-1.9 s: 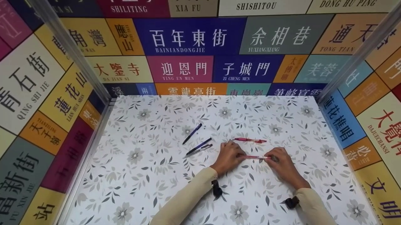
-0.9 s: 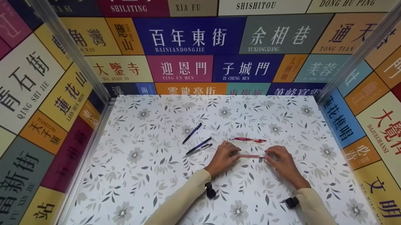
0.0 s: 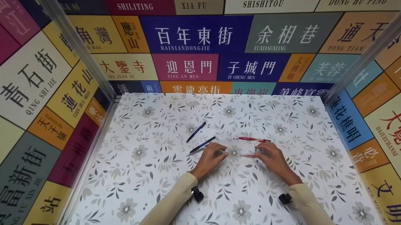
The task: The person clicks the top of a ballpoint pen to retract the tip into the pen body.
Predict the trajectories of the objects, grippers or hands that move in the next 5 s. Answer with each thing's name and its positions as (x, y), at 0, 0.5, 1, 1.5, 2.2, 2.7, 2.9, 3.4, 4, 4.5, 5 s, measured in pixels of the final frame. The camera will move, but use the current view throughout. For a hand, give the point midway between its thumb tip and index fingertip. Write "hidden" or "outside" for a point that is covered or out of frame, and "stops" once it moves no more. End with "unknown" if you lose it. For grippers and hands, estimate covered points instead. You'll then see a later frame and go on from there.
left hand: (231, 148) (223, 150) (215, 152) (207, 153) (198, 155) stops
right hand: (259, 149) (250, 147) (245, 144) (238, 144) (228, 142) (223, 142) (221, 142) (219, 142) (218, 143) stops

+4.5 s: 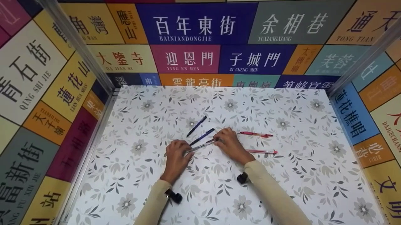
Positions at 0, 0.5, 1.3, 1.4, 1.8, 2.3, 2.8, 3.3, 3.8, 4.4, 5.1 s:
clear pen with black ink: (202, 146) (202, 147) (211, 150) (212, 150) (217, 152) (225, 155) (234, 157) (241, 159) (250, 160) (259, 163) (264, 164)
left hand: (197, 148) (196, 148) (204, 151) (205, 151) (208, 153) (217, 157) (226, 159) (236, 163) (247, 168) (258, 171) (264, 172)
right hand: (218, 138) (217, 140) (226, 145) (227, 145) (232, 146) (241, 148) (250, 148) (254, 145) (257, 143) (263, 142) (267, 144)

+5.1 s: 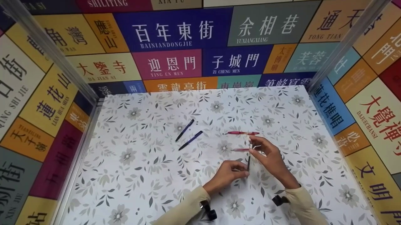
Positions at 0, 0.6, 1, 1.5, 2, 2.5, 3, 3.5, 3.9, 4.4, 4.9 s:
left hand: (253, 169) (255, 169) (256, 169) (255, 169) (256, 170) (255, 169) (251, 164) (244, 160) stops
right hand: (253, 142) (257, 142) (257, 142) (257, 143) (256, 144) (258, 142) (262, 143) (264, 150) (264, 157) stops

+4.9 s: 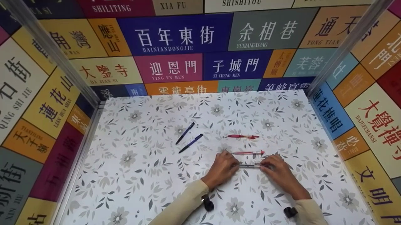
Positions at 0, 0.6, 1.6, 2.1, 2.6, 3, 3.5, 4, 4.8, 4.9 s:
clear pen with black ink: (251, 166) (247, 166) (245, 168) (235, 166) stops
left hand: (243, 163) (241, 162) (240, 162) (232, 159) (223, 156) (215, 153) (204, 151) (197, 151) (186, 148) (186, 148)
right hand: (264, 163) (264, 163) (263, 162) (260, 156) (251, 150) (243, 148) (236, 145) (231, 142) (218, 138) (217, 137)

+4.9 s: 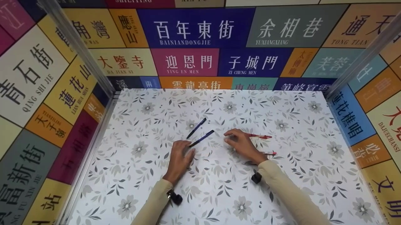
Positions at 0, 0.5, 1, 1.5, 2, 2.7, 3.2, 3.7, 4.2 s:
blue and black ballpoint pen: (202, 139) (202, 139) (202, 139) (202, 138) (202, 138) (202, 138) (204, 139) (206, 140) (210, 142)
right hand: (228, 135) (224, 132) (219, 131) (217, 129) (215, 129) (215, 130) (217, 133) (221, 133) (225, 134)

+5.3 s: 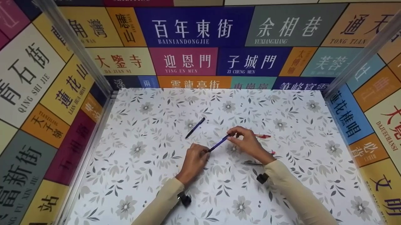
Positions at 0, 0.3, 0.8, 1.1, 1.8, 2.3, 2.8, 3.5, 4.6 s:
blue and black ballpoint pen: (217, 144) (220, 145) (223, 146) (225, 148) (227, 151) (228, 153) (230, 154) stops
left hand: (213, 150) (217, 150) (223, 153) (227, 156) (232, 159) (232, 159) (234, 160) stops

